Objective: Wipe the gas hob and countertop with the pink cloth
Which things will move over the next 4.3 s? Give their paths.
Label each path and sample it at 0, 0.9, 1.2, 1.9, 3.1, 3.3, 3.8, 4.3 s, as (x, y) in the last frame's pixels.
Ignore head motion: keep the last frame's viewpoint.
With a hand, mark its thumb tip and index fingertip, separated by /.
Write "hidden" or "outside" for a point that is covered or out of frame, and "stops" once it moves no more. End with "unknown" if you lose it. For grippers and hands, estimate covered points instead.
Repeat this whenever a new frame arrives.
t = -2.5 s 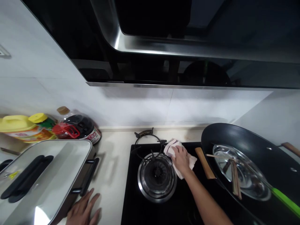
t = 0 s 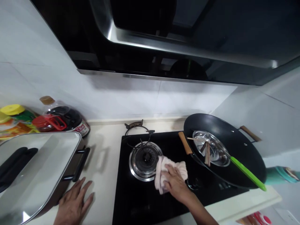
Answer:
pink cloth: (169, 173) (185, 168) (185, 168) (156, 201) (191, 168) stops
right hand: (165, 183)/(161, 173) (183, 175)/(179, 169) (183, 175)/(178, 171) (153, 222)/(150, 209) (190, 171)/(186, 171) (188, 175)/(182, 172) (186, 177)/(180, 173) (181, 175)/(181, 177)

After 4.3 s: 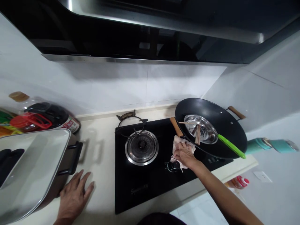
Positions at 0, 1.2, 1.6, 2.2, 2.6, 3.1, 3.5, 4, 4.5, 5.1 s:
pink cloth: (182, 151) (183, 150) (178, 143) (157, 173) (199, 182) (197, 158) (199, 165) (202, 181) (187, 156) (160, 153)
right hand: (174, 156)/(175, 159) (180, 160)/(177, 158) (174, 143)/(173, 136) (147, 191)/(150, 176) (195, 182)/(197, 178) (194, 157)/(192, 149) (195, 162)/(195, 157) (200, 173)/(200, 168) (183, 148)/(181, 146) (158, 153)/(158, 146)

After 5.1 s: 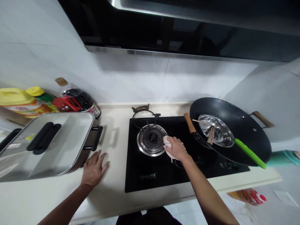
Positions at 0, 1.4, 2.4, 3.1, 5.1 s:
pink cloth: (169, 147) (153, 190) (124, 207) (157, 173) (114, 127)
left hand: (107, 161)/(105, 154) (109, 160)/(107, 153) (109, 161)/(109, 154) (107, 188)/(109, 178) (126, 126)/(120, 122)
right hand: (167, 146)/(168, 140) (150, 200)/(147, 188) (119, 224)/(117, 209) (178, 181)/(175, 174) (185, 170)/(190, 163)

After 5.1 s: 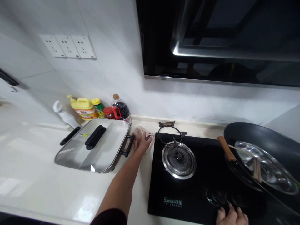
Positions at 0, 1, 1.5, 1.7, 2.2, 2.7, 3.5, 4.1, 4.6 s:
pink cloth: (142, 136) (135, 194) (132, 179) (105, 198) (67, 203) (132, 224) (68, 224) outside outside
left hand: (153, 137)/(147, 132) (144, 205)/(144, 185) (141, 184)/(138, 170) (115, 199)/(113, 184) (75, 190)/(66, 185) outside/(140, 209) outside/(78, 206) outside outside

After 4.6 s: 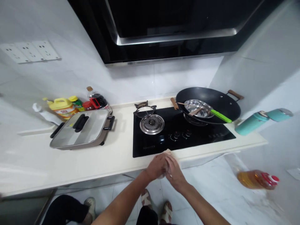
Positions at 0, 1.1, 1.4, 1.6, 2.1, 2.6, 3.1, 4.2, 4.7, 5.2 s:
pink cloth: (165, 164) (226, 153) (207, 153) (174, 161) (170, 162) (212, 142) (202, 133) (182, 150) (188, 153) (199, 138)
left hand: (166, 169)/(169, 157) (130, 152)/(128, 147) (130, 152)/(128, 147) stops
right hand: (167, 171)/(165, 156) (221, 154)/(221, 143) (203, 158)/(202, 148) (168, 163)/(165, 156) (166, 168)/(161, 161) (209, 135)/(218, 130) (195, 132)/(195, 128) (181, 144)/(183, 138) (189, 145)/(187, 140) (195, 132)/(195, 128)

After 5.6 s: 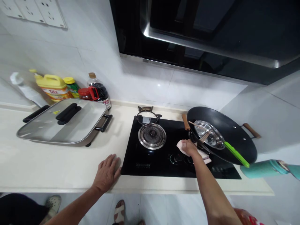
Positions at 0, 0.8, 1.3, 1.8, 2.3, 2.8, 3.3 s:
pink cloth: (193, 151) (167, 151) (160, 158) (183, 179) (183, 179) (179, 180) (147, 174)
right hand: (181, 146)/(183, 142) (162, 145)/(164, 143) (152, 156)/(158, 148) (181, 179)/(176, 169) (181, 164)/(183, 156) (174, 167)/(181, 157) (133, 180)/(135, 163)

